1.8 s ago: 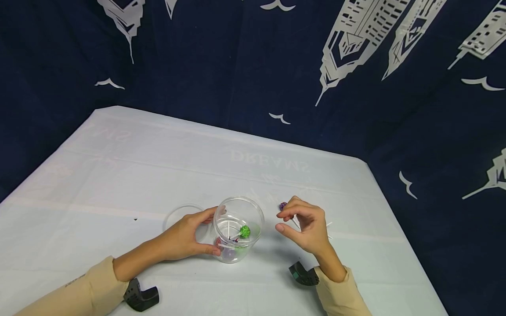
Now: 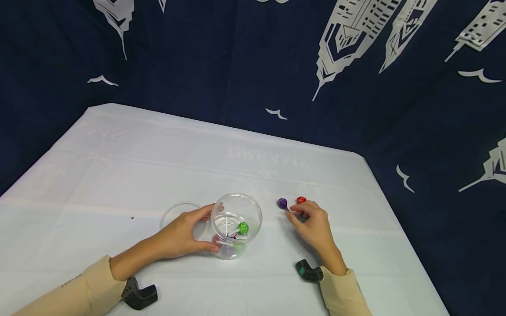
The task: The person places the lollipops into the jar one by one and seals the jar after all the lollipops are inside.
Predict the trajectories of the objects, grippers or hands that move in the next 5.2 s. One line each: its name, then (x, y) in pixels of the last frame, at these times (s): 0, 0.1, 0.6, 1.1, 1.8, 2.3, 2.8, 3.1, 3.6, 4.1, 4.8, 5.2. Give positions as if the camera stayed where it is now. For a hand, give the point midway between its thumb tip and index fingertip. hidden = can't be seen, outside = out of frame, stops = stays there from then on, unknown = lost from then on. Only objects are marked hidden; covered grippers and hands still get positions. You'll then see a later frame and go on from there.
purple lollipop: (282, 204) (282, 204) (282, 204) (282, 204) (282, 205) (280, 204) (279, 203) (279, 202) (277, 199) (277, 192) (262, 195) (249, 199)
right hand: (294, 212) (294, 213) (295, 215) (296, 216) (297, 217) (297, 215) (295, 214) (295, 213) (295, 211) (296, 204) (284, 199) (270, 198)

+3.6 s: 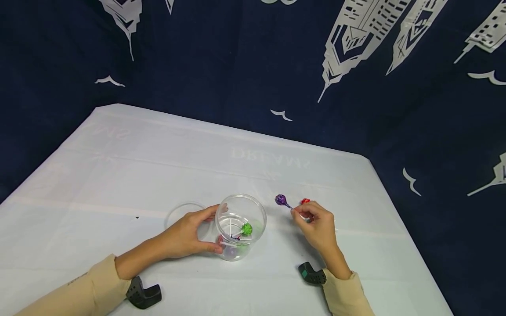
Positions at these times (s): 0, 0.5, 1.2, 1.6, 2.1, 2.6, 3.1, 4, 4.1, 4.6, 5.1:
purple lollipop: (281, 200) (282, 193) (266, 196) (254, 201) (228, 224) stops
right hand: (299, 213) (300, 206) (289, 201) (275, 200) (274, 201) (282, 209) (290, 215) (320, 209) (323, 209) (331, 217) (335, 222)

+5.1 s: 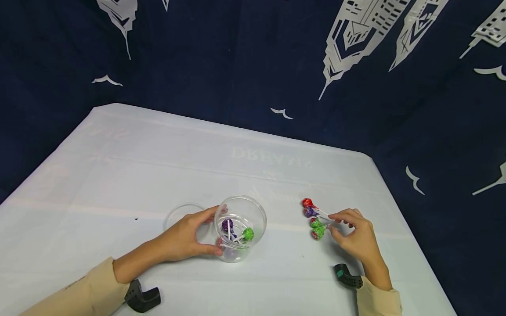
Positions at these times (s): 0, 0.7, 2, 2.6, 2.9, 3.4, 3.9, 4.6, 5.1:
green lollipop: (317, 233) (317, 233) (316, 233) (311, 230) (306, 229) (306, 224) (304, 216) (293, 208) (279, 205)
right hand: (336, 222) (334, 227) (333, 234) (328, 235) (323, 235) (324, 232) (323, 225) (314, 215) (302, 210)

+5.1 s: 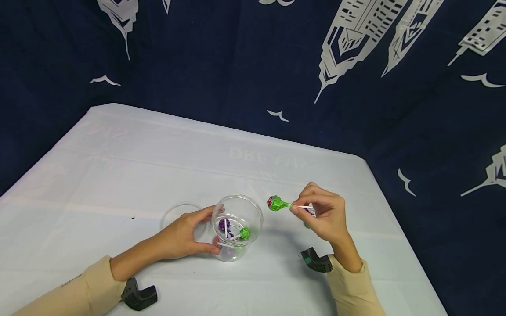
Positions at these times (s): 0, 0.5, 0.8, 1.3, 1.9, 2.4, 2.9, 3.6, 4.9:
green lollipop: (276, 204) (264, 203) (257, 202) (250, 206) (233, 228) stops
right hand: (298, 209) (286, 206) (278, 205) (270, 205) (270, 207) (272, 208) (274, 213) (286, 219) (323, 208)

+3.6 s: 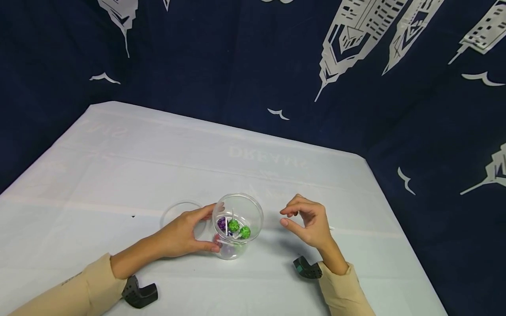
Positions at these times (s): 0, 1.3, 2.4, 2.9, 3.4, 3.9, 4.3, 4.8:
right hand: (286, 217) (323, 206) (326, 205) (323, 208) stops

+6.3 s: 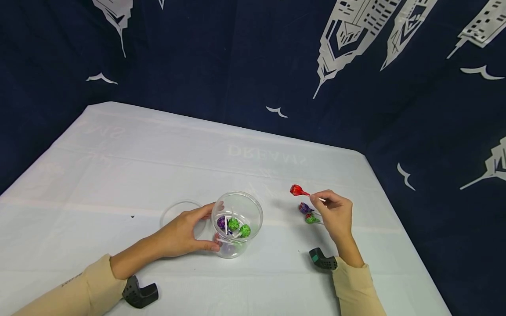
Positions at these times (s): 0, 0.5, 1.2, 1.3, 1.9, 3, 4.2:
red lollipop: (297, 190) (293, 191) (285, 191) (282, 192) (268, 199) (233, 230) (233, 230)
right hand: (318, 197) (316, 195) (307, 190) (305, 191) (287, 194) (269, 199) (289, 211)

